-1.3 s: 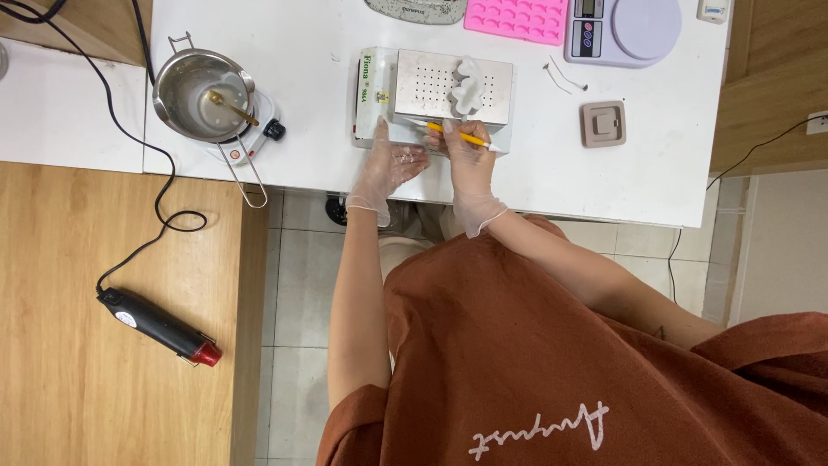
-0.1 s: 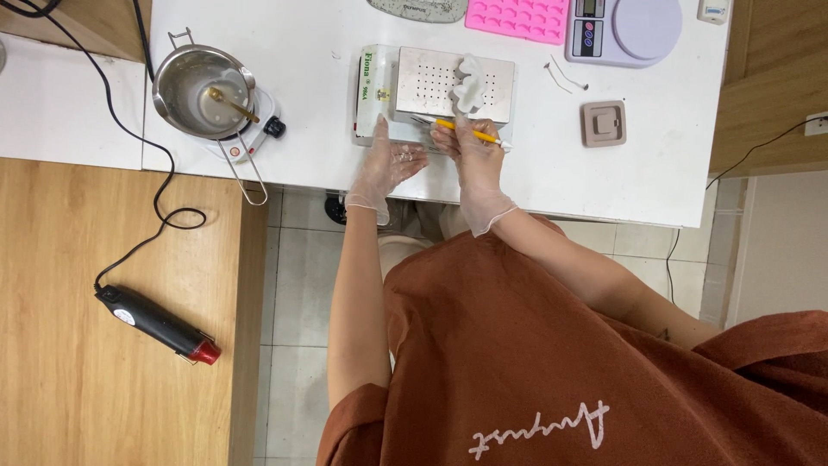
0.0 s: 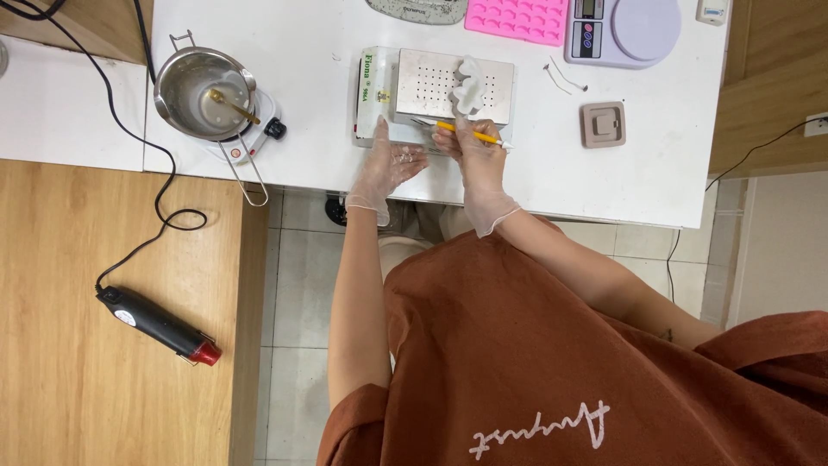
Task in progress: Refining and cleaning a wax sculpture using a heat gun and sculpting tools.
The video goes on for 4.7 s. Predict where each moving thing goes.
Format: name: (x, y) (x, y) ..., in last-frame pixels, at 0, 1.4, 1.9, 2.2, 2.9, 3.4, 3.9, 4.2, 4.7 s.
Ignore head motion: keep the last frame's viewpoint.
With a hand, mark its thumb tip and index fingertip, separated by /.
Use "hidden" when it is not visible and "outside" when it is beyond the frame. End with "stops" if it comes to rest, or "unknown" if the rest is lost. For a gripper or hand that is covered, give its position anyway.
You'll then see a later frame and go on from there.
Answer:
yellow sculpting tool with white tips: (466, 132) (432, 160) (242, 80) (242, 81) (238, 73) (235, 82) (222, 99) (210, 107) (441, 174)
left hand: (378, 118)/(418, 147) (183, 63)/(238, 62) (106, 66)/(185, 70) (111, 58)/(181, 70) (122, 67)/(200, 69) (127, 85)/(195, 82) (126, 117)/(188, 82) (136, 88)/(200, 82) (322, 90)/(312, 84)
right hand: (461, 120)/(467, 131) (416, 172)/(408, 164) (223, 71)/(209, 82) (225, 82)/(213, 81) (214, 83)/(206, 79) (216, 88)/(211, 81) (213, 107)/(196, 95) (207, 110)/(193, 97) (417, 172)/(414, 178)

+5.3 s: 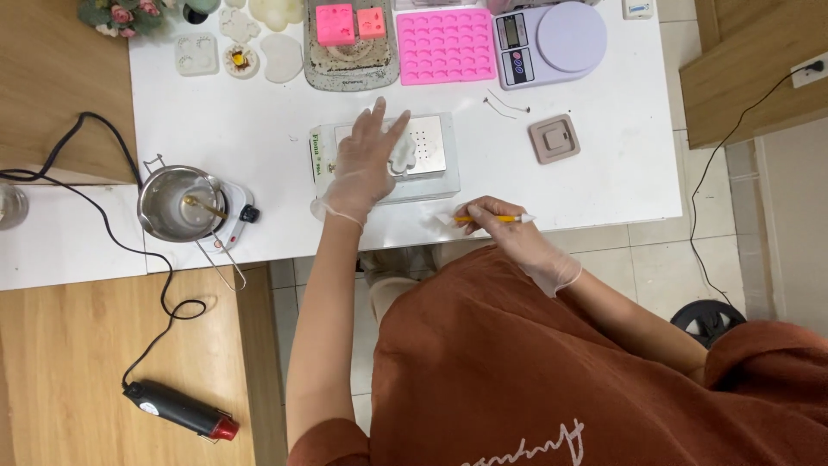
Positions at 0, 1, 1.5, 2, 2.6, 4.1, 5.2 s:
yellow sculpting tool with white tips: (484, 219) (453, 177) (456, 165) (442, 184) (452, 176) (462, 172) (463, 177)
left hand: (376, 168)/(406, 109) (420, 189)/(386, 155) (420, 193)/(384, 160) (418, 195)/(369, 159) (409, 187)/(379, 139) (398, 168)/(401, 170) (404, 170)/(394, 168)
right hand: (473, 209)/(458, 216) (434, 179)/(432, 173) (435, 171)/(434, 166) (426, 187)/(423, 177) (430, 177)/(430, 174) (440, 172)/(439, 170) (442, 177)/(441, 174)

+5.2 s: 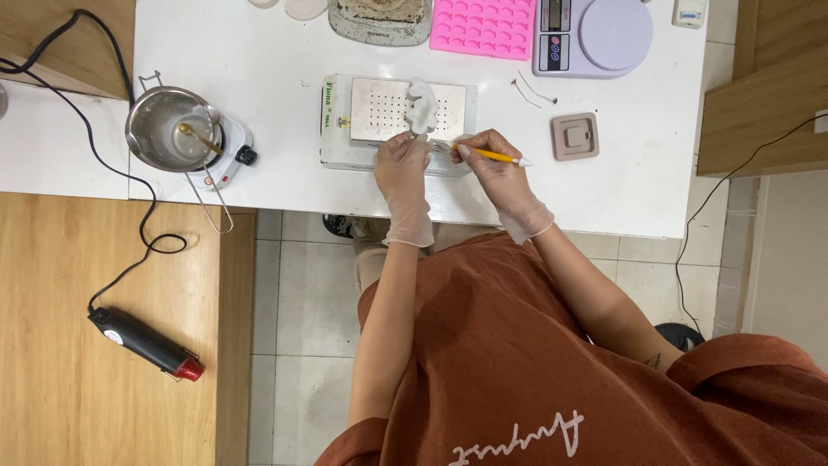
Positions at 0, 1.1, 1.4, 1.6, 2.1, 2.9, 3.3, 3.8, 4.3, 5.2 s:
yellow sculpting tool with white tips: (481, 153) (483, 149) (496, 150) (502, 159) (500, 169) (493, 157) (510, 165) (515, 170) (504, 175) (565, 163)
white flower-shaped silicone mold with wax: (420, 106) (420, 106) (420, 106) (420, 106) (420, 106) (420, 106) (427, 110) (414, 119) (410, 131) (418, 150)
left hand: (421, 137)/(410, 133) (425, 144)/(412, 137) (359, 142)/(348, 131) (206, 126)/(193, 117) (166, 141)/(161, 130) (404, 141)/(425, 58) (397, 121)/(440, 62) (401, 125)/(410, 101) (413, 160)/(416, 108) (466, 167)/(425, 100)
right hand: (460, 150)/(459, 147) (463, 146)/(460, 144) (474, 146)/(472, 148) (481, 155)/(479, 156) (478, 163)/(476, 164) (469, 154)/(468, 154) (487, 162)/(486, 162) (491, 167)/(487, 167) (480, 171)/(477, 172) (541, 140)/(538, 141)

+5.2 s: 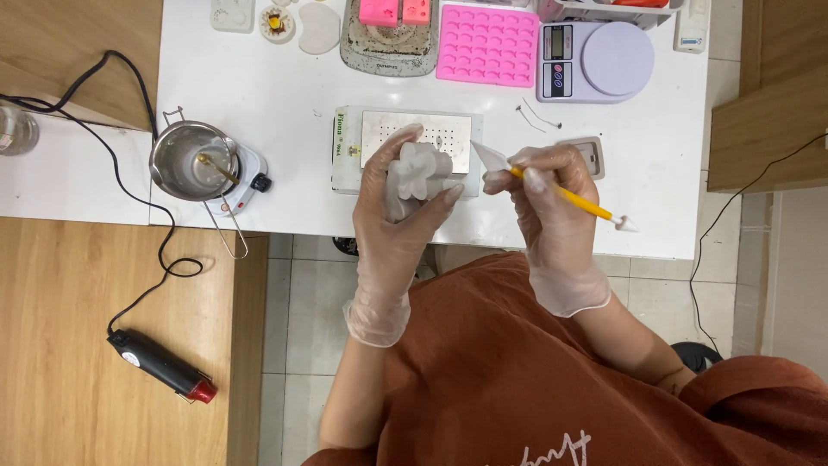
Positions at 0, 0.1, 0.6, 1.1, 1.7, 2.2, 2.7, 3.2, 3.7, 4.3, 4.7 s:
yellow sculpting tool with white tips: (556, 189) (555, 196) (570, 208) (566, 232) (560, 229) (525, 240) (385, 233) (291, 206) (263, 191) (261, 190) (264, 179)
white flower-shaped silicone mold with wax: (417, 177) (420, 184) (431, 194) (433, 190) (430, 195) (386, 219) (254, 237) (195, 218) (193, 207) (208, 203) (213, 201)
left hand: (461, 194)/(422, 133) (465, 202)/(423, 138) (484, 216)/(437, 143) (483, 212)/(431, 137) (478, 212)/(429, 142) (443, 232)/(372, 170) (306, 233)/(220, 195) (228, 215)/(165, 191) (216, 198)/(170, 182) (225, 196)/(190, 182) (228, 194)/(197, 182)
right hand: (532, 167)/(530, 168) (527, 173)/(528, 175) (561, 175)/(550, 190) (548, 199)/(552, 198) (542, 198)/(557, 175) (498, 210)/(506, 205) (343, 211)/(347, 207) (254, 191)/(258, 192) (232, 180)/(235, 182) (229, 179)/(236, 181) (236, 173)/(242, 176)

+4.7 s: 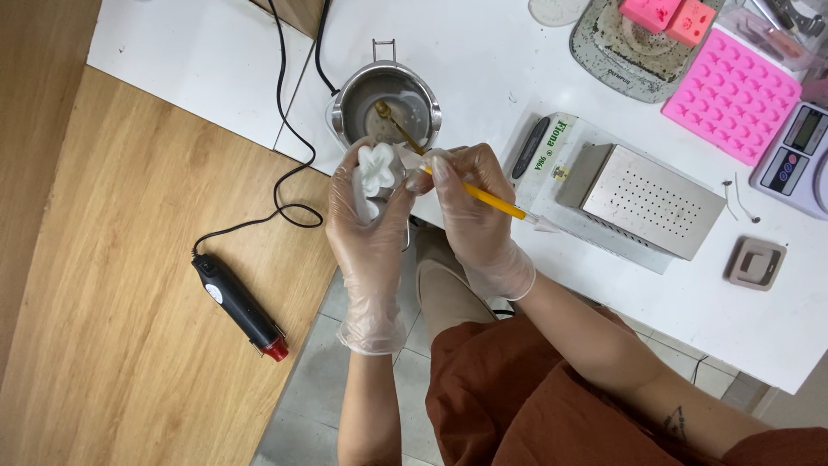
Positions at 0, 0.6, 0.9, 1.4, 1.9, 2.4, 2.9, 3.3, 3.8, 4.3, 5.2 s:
yellow sculpting tool with white tips: (474, 190) (471, 184) (469, 181) (481, 170) (478, 150) (466, 181) (464, 159) (460, 152) (464, 149) (462, 150) (505, 146)
white flower-shaped silicone mold with wax: (376, 176) (378, 172) (377, 172) (381, 173) (372, 147) (334, 154) (342, 155) (344, 156) (346, 160) (350, 159) (401, 160)
left hand: (410, 183)/(367, 144) (409, 182)/(367, 141) (407, 183)/(366, 144) (409, 181)/(366, 144) (399, 154)/(364, 128) (357, 155)/(330, 135) (364, 159)/(340, 137) (365, 162)/(343, 139) (367, 164)/(345, 142) (374, 164)/(352, 144) (412, 179)/(400, 137)
right hand: (441, 166)/(440, 168) (440, 158)/(439, 163) (439, 158)/(439, 164) (451, 146)/(450, 152) (442, 135)/(441, 127) (432, 186)/(437, 180) (431, 159)/(441, 154) (430, 161)/(437, 154) (431, 156)/(439, 149) (427, 157)/(437, 150) (462, 137)/(468, 137)

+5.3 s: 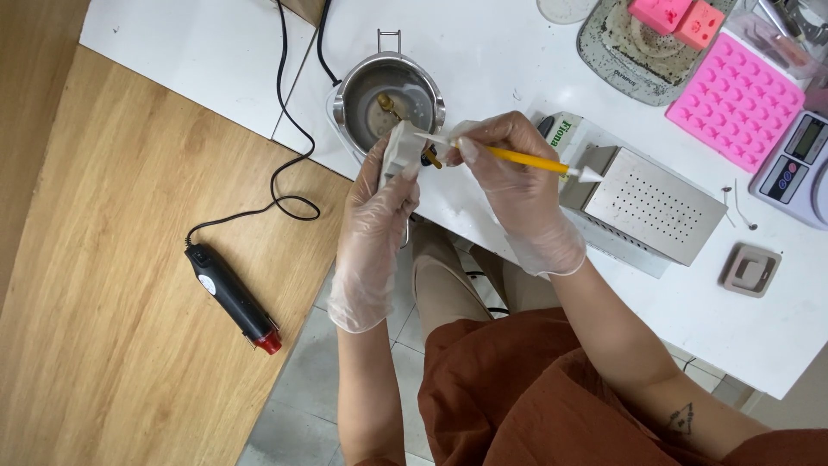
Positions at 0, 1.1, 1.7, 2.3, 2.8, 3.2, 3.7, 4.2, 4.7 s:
yellow sculpting tool with white tips: (507, 155) (467, 165) (469, 157) (469, 159) (471, 173) (467, 164) (471, 177) (473, 183) (542, 178)
white flower-shaped silicone mold with wax: (402, 153) (390, 149) (391, 149) (389, 148) (387, 150) (387, 151) (384, 151) (388, 152) (419, 194)
left hand: (411, 172)/(400, 134) (392, 155)/(394, 138) (392, 155)/(397, 140) (390, 157)/(393, 140) (389, 157)/(393, 143) (388, 161)/(390, 142) (388, 161)/(389, 142) (393, 166)/(387, 139) (446, 222)/(424, 160)
right hand: (466, 145)/(472, 142) (429, 146)/(432, 142) (433, 141)/(439, 140) (433, 143)/(439, 141) (430, 152)/(436, 150) (430, 149)/(437, 148) (431, 160)/(437, 160) (431, 160)/(438, 160) (504, 161)/(511, 161)

